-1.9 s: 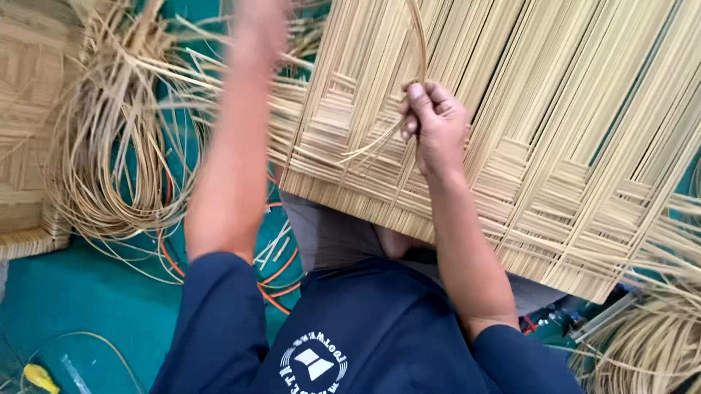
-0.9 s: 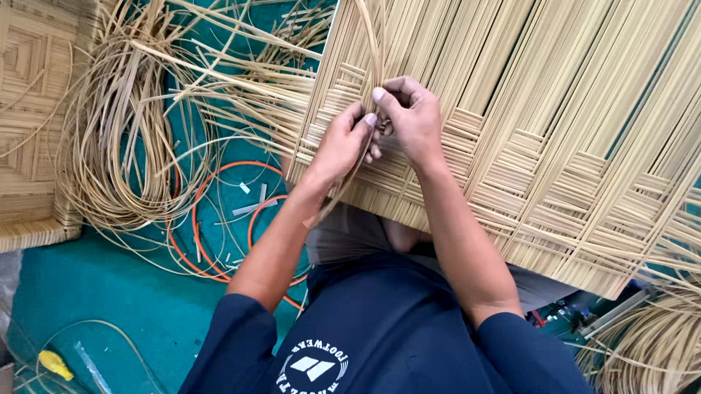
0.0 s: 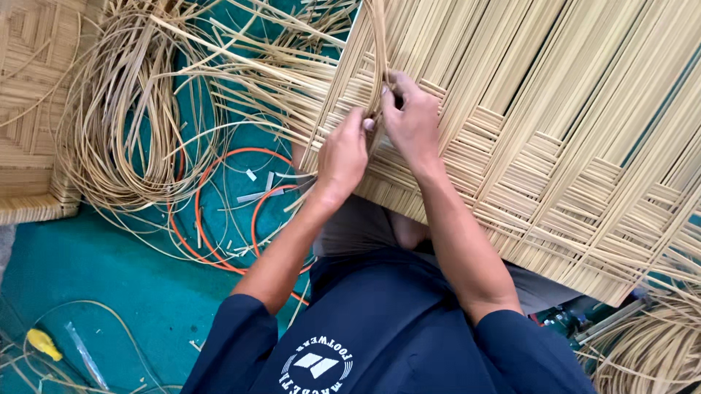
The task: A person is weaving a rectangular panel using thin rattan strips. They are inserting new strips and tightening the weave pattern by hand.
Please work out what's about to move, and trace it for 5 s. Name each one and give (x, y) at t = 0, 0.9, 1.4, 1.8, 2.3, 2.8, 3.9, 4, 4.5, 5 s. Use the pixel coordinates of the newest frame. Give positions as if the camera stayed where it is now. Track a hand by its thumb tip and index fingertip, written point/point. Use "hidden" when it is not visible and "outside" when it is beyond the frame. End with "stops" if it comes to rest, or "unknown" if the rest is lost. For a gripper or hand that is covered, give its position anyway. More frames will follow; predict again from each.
small bunch of thin rattan strips: (380, 77) (395, 102) (447, 78) (334, 51) (328, 50) outside outside outside (355, 71) (341, 84)
rectangular woven rattan panel: (515, 126) (515, 126) (515, 126) (515, 126) (515, 126) (527, 112) (511, 113) stops
left hand: (364, 125)/(363, 125) (362, 147)/(367, 143) (330, 131)/(344, 120) (321, 91)/(336, 88) (323, 83)/(326, 97) outside/(351, 7) outside/(329, 3) (336, 2)/(346, 33) (346, 123)/(341, 139) (335, 126)/(344, 135)
right hand: (386, 88)/(380, 74) (435, 32)/(451, 22) outside outside (325, 62)/(345, 71) outside unknown

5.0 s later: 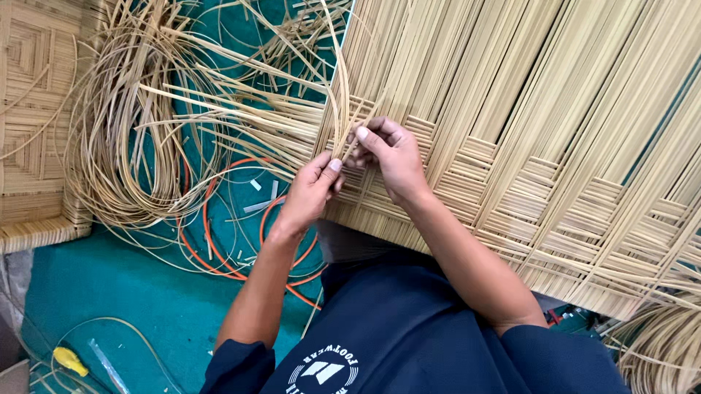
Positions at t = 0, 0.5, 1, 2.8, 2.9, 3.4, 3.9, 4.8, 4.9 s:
small bunch of thin rattan strips: (342, 120) (349, 129) (344, 129) (308, 120) (313, 114) (355, 122) (358, 129) (352, 129) (351, 129)
left hand: (338, 161)/(347, 169) (344, 171)/(348, 186) (343, 169)/(351, 179) (310, 164)/(320, 178) (316, 158)/(327, 171) (351, 168)/(360, 178) (346, 168)/(360, 178) (345, 163)/(351, 163) (345, 163)/(349, 163)
right hand: (359, 129)/(358, 129) (358, 139)/(362, 135) (357, 145)/(361, 141) (349, 24)/(364, 24) (334, 55)/(351, 57) (358, 142)/(363, 130) (354, 149)/(358, 137) (355, 141)/(362, 135) (355, 140)/(361, 135)

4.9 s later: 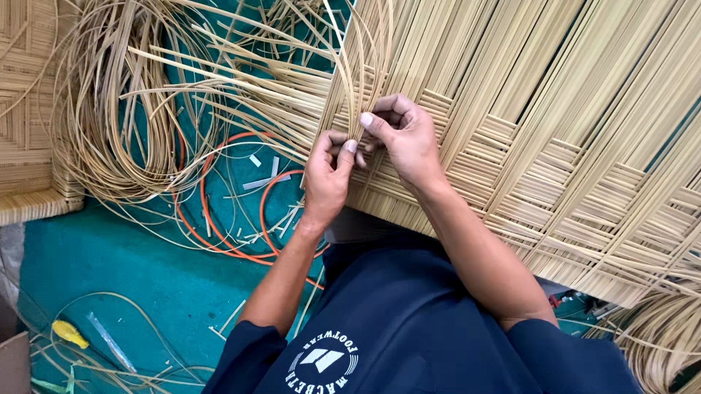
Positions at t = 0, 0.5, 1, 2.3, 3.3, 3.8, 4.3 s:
small bunch of thin rattan strips: (360, 104) (354, 103) (361, 99) outside outside outside outside
left hand: (352, 141)/(357, 142) (350, 142)/(351, 144) (352, 144)/(358, 146) (326, 1)/(336, 10) (347, 7)/(353, 17) outside/(361, 0) outside
right hand: (365, 116)/(371, 111) (363, 115)/(368, 107) (351, 120)/(354, 110) outside unknown

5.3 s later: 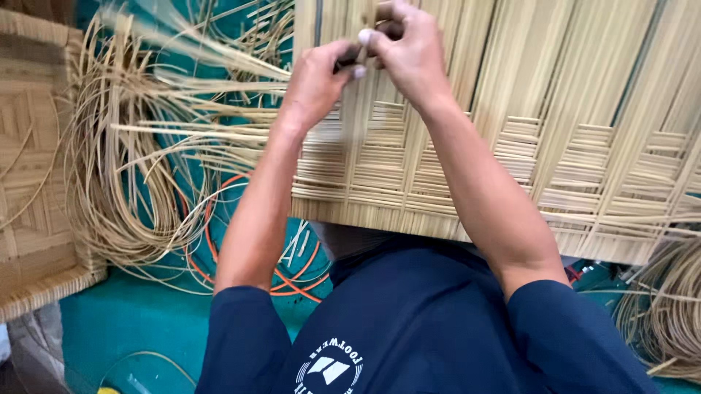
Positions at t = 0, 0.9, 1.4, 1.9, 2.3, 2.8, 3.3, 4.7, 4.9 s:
small bunch of thin rattan strips: (368, 27) (351, 28) (341, 28) (271, 86) (426, 78) (453, 38) (426, 42) (418, 39) (412, 75)
left hand: (361, 71)/(359, 61) (339, 51)/(343, 55) (336, 38)/(334, 35) (340, 67)/(352, 58) (335, 81)/(347, 83) (427, 97)/(433, 69) (417, 74)/(416, 74) (414, 55)/(408, 58) (415, 80)/(425, 80)
right hand: (367, 33)/(371, 16) (345, 22)/(366, 19) (360, 9)/(365, 9) (361, 31)/(374, 3) (447, 50)/(455, 36) (444, 55)/(452, 52) (475, 58)/(464, 53) (435, 29)/(452, 33) (434, 27)/(451, 33)

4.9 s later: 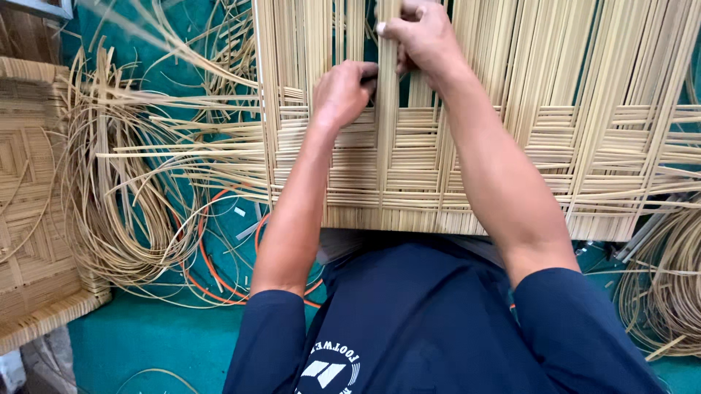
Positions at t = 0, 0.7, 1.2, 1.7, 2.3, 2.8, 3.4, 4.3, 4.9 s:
small bunch of thin rattan strips: (370, 77) (474, 37) (479, 22) (481, 26) (427, 32) (435, 23) (433, 59) (508, 78) (519, 46)
left hand: (373, 81)/(383, 80) (390, 57)/(395, 46) unknown
right hand: (379, 29)/(395, 33) (472, 59)/(473, 47) (477, 61)/(472, 50) (476, 58)/(472, 55) (435, 41)/(445, 35) (451, 36)/(452, 40) (496, 27)/(487, 30) (532, 50)/(549, 28) (525, 48)/(530, 41)

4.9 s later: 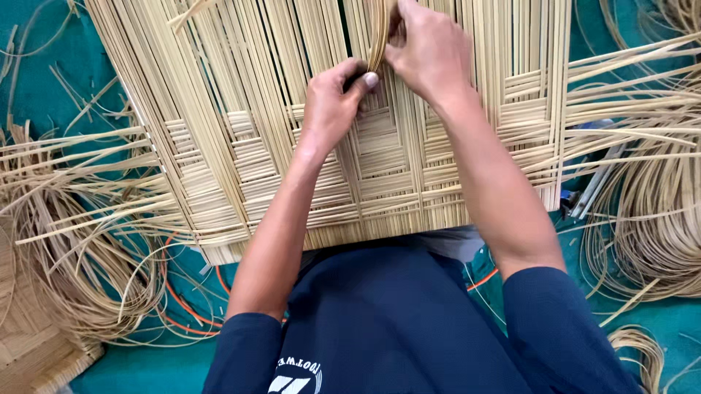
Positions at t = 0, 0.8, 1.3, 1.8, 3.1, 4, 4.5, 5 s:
small bunch of thin rattan strips: (378, 46) (376, 43) (384, 76) (386, 74) (489, 28) (452, 31) (454, 39) (452, 40)
left hand: (375, 78)/(376, 75) (375, 71)/(374, 68) (373, 83)/(383, 92) (383, 85)/(385, 86) (465, 69)/(470, 40) (454, 47)/(452, 57) (449, 46)/(445, 55) (449, 46)/(452, 54)

